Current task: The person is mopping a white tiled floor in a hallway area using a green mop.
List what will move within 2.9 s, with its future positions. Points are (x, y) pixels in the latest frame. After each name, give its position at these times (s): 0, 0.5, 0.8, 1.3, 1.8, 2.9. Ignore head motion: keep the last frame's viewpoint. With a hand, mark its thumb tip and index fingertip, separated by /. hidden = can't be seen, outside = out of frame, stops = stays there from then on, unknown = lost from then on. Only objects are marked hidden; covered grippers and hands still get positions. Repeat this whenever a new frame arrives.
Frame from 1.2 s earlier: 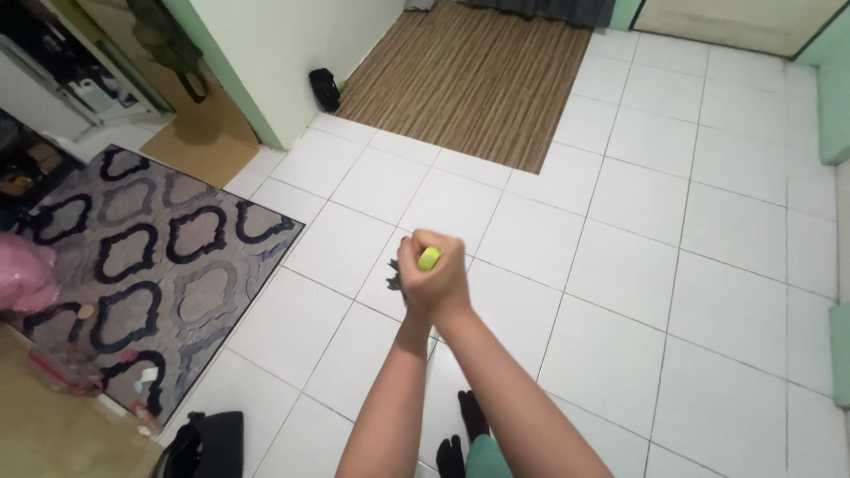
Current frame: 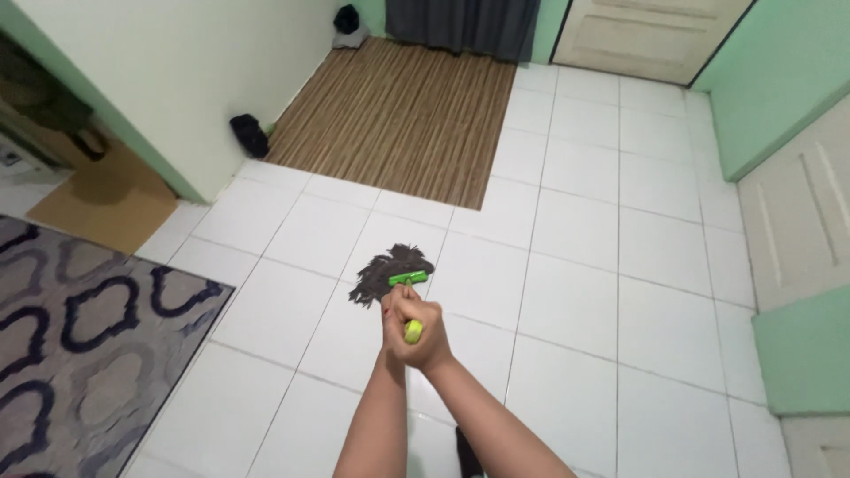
green mop with dark string head: (405, 285) (423, 260) (437, 291) (441, 373) (428, 378) (486, 216)
left hand: (402, 281)/(401, 300) (454, 240)/(468, 255) (476, 254)/(485, 277) (494, 312)/(501, 342) (483, 342)/(475, 348) (498, 223)/(495, 233)
right hand: (392, 314)/(410, 327) (471, 236)/(483, 257) (501, 244)/(507, 272) (528, 309)/(532, 346) (465, 364)/(468, 393) (512, 219)/(521, 234)

